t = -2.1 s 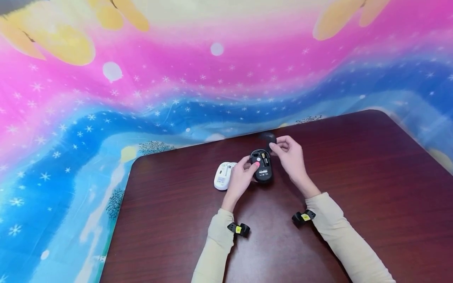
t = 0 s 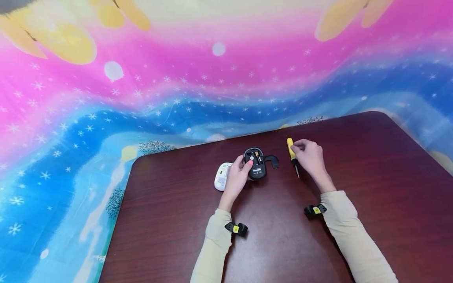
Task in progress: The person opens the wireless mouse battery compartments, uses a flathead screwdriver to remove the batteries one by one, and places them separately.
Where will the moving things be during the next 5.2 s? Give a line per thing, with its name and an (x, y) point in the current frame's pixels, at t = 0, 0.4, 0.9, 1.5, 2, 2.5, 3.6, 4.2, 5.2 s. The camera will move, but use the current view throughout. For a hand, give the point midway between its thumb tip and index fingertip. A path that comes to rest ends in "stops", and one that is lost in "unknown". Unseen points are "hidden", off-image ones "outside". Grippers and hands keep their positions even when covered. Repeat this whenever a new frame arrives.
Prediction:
black wireless mouse: (256, 164) (255, 164) (255, 164) (256, 165) (256, 165) (256, 165) (256, 168) (255, 169) (263, 172)
yellow-handled screwdriver: (293, 156) (293, 156) (293, 157) (292, 157) (293, 160) (293, 156) (276, 138) (268, 143) (282, 133)
black and gold battery: (258, 157) (259, 157) (259, 157) (259, 158) (259, 158) (259, 159) (259, 162) (258, 162) (268, 166)
left hand: (254, 159) (254, 159) (254, 159) (254, 160) (255, 160) (255, 160) (255, 162) (255, 161) (262, 162)
right hand: (295, 145) (300, 148) (298, 155) (296, 157) (295, 162) (295, 157) (274, 138) (265, 143) (277, 134)

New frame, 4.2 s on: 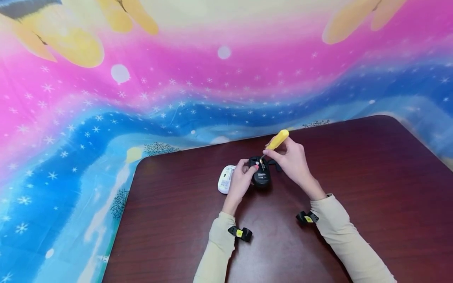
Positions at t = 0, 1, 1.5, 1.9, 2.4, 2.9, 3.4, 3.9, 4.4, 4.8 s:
yellow-handled screwdriver: (273, 146) (287, 137) (292, 145) (299, 149) (303, 153) (305, 157) stops
black and gold battery: (263, 165) (273, 170) (263, 163) stops
right hand: (270, 147) (282, 137) (292, 144) (299, 148) (305, 152) (307, 156) (308, 158) (301, 144) (284, 146) (272, 151)

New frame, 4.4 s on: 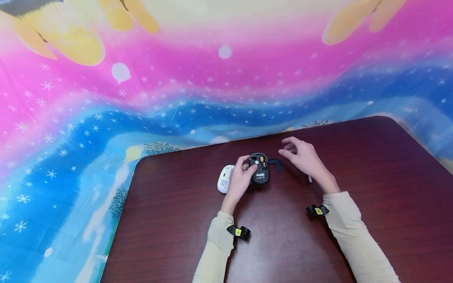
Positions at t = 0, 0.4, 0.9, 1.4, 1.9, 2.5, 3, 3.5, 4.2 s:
black and gold battery: (263, 163) (263, 162) (262, 160) (261, 159) (260, 159) (263, 157) (269, 159) (274, 165) (275, 169)
right hand: (284, 146) (272, 151) (264, 157) (262, 159) (263, 159) (265, 153) (271, 148) (274, 154) (276, 163)

